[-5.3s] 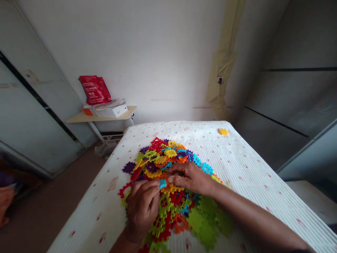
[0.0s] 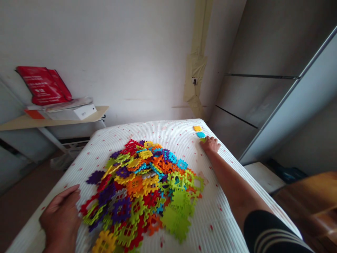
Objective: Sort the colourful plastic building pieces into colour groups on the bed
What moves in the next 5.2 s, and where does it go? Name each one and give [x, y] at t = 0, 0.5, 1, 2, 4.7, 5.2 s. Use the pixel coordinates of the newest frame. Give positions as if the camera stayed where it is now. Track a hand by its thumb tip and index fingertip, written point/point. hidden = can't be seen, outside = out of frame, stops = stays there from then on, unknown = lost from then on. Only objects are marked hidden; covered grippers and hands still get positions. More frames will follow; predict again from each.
lime green solid square piece: [180, 199] [180, 199] [180, 199] [179, 198] [204, 139] [204, 139]
right hand: [202, 142]/[206, 140] [219, 138]/[218, 139] [212, 144]/[212, 143] [188, 199]/[182, 194] [202, 141]/[206, 138] [202, 141]/[206, 139]

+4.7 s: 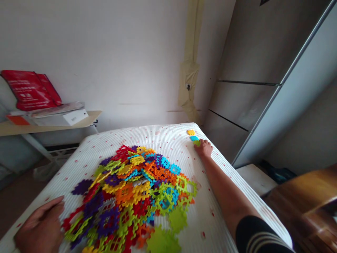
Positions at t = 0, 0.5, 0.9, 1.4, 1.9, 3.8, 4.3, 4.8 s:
lime green solid square piece: [158, 241] [158, 241] [158, 241] [158, 241] [155, 252] [197, 143] stops
right hand: [196, 145]/[199, 141] [195, 145]/[199, 143] [196, 145]/[199, 143] [203, 143]/[203, 143] outside/[159, 248] [196, 144]/[200, 141] [202, 141]/[205, 141] [184, 236]/[175, 219]

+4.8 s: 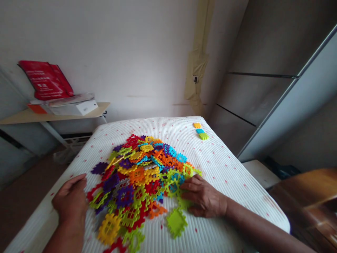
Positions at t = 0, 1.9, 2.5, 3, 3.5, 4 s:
lime green solid square piece: [184, 200] [203, 133] stops
lime green solid square piece: [176, 222] [176, 222] [176, 222] [175, 226] [190, 170] [199, 152]
right hand: [190, 212]/[182, 199] [201, 135]/[205, 133] [206, 135]/[210, 132] [184, 244]/[177, 226] [193, 162]/[187, 162] [199, 147]/[204, 145]

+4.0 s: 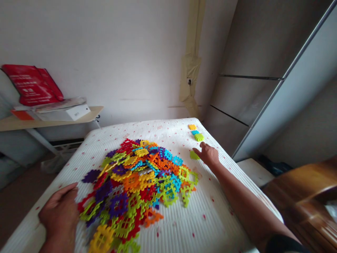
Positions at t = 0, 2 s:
lime green solid square piece: [195, 154] [198, 136]
right hand: [194, 149]/[200, 147] [192, 146]/[191, 146]

